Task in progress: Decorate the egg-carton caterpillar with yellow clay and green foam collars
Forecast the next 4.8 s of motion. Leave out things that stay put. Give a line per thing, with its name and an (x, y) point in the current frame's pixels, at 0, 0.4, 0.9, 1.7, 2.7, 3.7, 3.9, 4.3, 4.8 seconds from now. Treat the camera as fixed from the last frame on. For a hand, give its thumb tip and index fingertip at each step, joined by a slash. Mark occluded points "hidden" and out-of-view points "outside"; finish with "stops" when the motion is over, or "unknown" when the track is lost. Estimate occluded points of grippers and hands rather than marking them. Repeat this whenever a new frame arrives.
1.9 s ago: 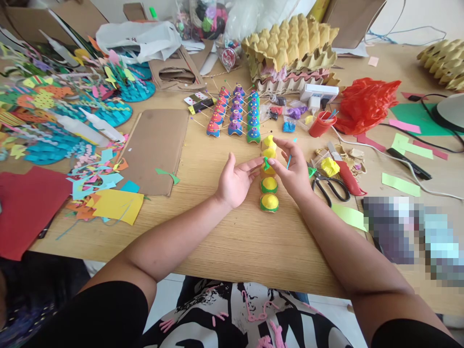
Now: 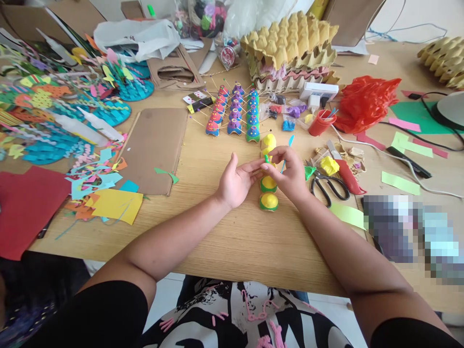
green clay strip: (267, 159) (268, 154) (287, 148) (269, 157) (274, 153) (275, 157) (275, 156) (274, 157) (277, 153)
left hand: (233, 147)/(265, 161) (233, 147)/(268, 160) (243, 151)/(247, 155) (267, 168)/(264, 151) (275, 158)/(276, 149) (276, 158)/(278, 156) (275, 159)/(277, 152) (277, 159)/(275, 158) (273, 152)/(270, 159)
right hand: (258, 164)/(268, 157) (266, 158)/(270, 157) (288, 143)/(281, 147) (277, 153)/(278, 155) (279, 150)/(277, 158) (271, 157)/(271, 156) (276, 152)/(275, 159) (281, 149)/(280, 165) (274, 153)/(273, 157)

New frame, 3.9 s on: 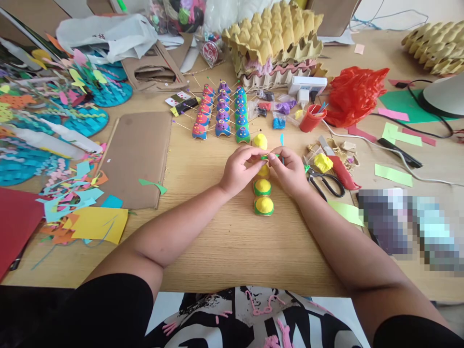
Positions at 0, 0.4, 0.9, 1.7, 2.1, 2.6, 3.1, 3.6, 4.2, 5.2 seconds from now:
left hand: (267, 160)/(268, 153) (269, 161)/(266, 159) (264, 154)/(261, 161) (262, 152)/(259, 156) (261, 149)/(257, 159) (268, 161)/(267, 155) (266, 155)/(263, 159) (266, 156)/(261, 151) (267, 159)/(267, 157) (264, 157)/(265, 153)
right hand: (267, 154)/(267, 160) (271, 151)/(272, 166) (265, 155)/(265, 158) (267, 152)/(268, 157) (272, 149)/(269, 164) (268, 153)/(267, 165) (261, 161)/(263, 153) (266, 154)/(265, 157) (266, 155)/(265, 162) (275, 148)/(273, 149)

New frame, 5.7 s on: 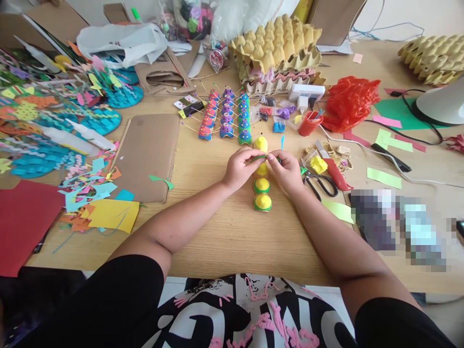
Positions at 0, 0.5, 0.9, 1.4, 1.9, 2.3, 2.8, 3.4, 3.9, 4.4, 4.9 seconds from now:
left hand: (265, 158)/(266, 155) (263, 158)/(264, 152) (263, 156)/(263, 154) (263, 155)/(263, 153) (264, 156)/(263, 150) (262, 152)/(262, 150) (262, 152)/(262, 152) (259, 149)/(259, 158) (261, 151)/(259, 152) (260, 150)/(259, 156) (257, 148)/(257, 160)
right hand: (266, 155)/(265, 161) (268, 154)/(268, 159) (280, 148)/(268, 155) (267, 155)/(263, 158) (273, 151)/(269, 160) (274, 151)/(265, 154) (268, 153)/(267, 159) (270, 152)/(267, 165) (265, 154)/(265, 157) (266, 153)/(267, 159) (268, 151)/(267, 164)

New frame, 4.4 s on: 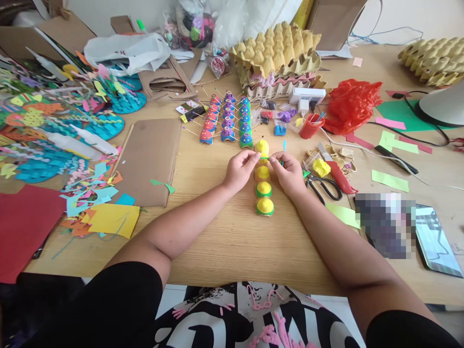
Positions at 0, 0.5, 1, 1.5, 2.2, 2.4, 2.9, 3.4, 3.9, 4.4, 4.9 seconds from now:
left hand: (261, 153)/(260, 159) (258, 151)/(258, 164) (262, 154)/(260, 154) (263, 156)/(262, 154) (269, 162)/(264, 151) (271, 166)/(268, 156) (265, 157)/(263, 159) (266, 158)/(264, 157) (263, 157)/(263, 152) stops

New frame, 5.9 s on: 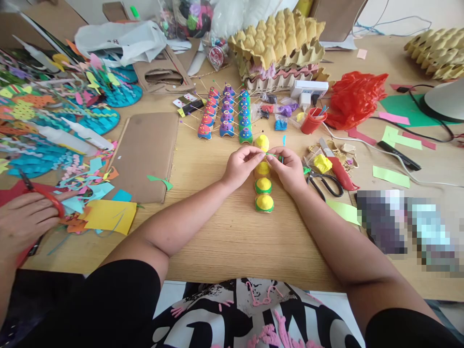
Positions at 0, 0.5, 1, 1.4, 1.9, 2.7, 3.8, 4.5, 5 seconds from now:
left hand: (265, 153)/(263, 154) (258, 145)/(265, 151) (266, 153)/(264, 152) (265, 153)/(263, 149) (264, 151)/(259, 145) (263, 147)/(258, 154) (259, 150)/(256, 143) (261, 146)/(256, 149) (259, 146)/(256, 147)
right hand: (266, 155)/(267, 156) (271, 150)/(271, 158) (274, 148)/(271, 159) (275, 147)/(270, 161) (267, 152)/(270, 156) (271, 149)/(269, 162) (266, 151)/(269, 155) (273, 147)/(269, 159) (267, 150)/(269, 155)

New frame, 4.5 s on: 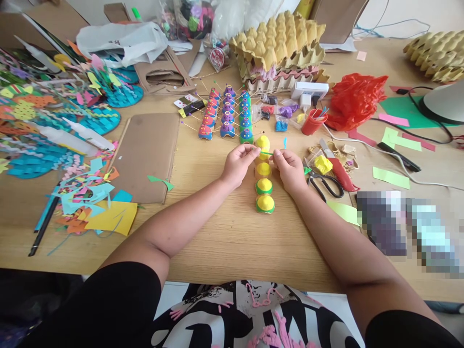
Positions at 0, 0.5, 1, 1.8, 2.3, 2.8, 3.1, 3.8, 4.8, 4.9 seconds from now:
green clay strip: (266, 153) (265, 151) (266, 154) (267, 151) (265, 152) (265, 151) (265, 152) (265, 153) (264, 176) (264, 175)
left hand: (261, 147)/(257, 150) (260, 147)/(257, 148) (259, 145)/(256, 150) (256, 141)/(255, 151) (257, 145)/(257, 145) (256, 145)/(258, 145) (257, 145)/(258, 146) (257, 147)/(258, 148) (258, 166)/(256, 172) (258, 167)/(255, 174)
right hand: (274, 149)/(270, 161) (268, 151)/(270, 156) (274, 148)/(270, 162) (279, 146)/(273, 162) (270, 150)/(273, 156) (276, 147)/(272, 157) (274, 147)/(272, 157) (272, 151)/(271, 156) (269, 172)/(271, 178) (270, 172)/(271, 177)

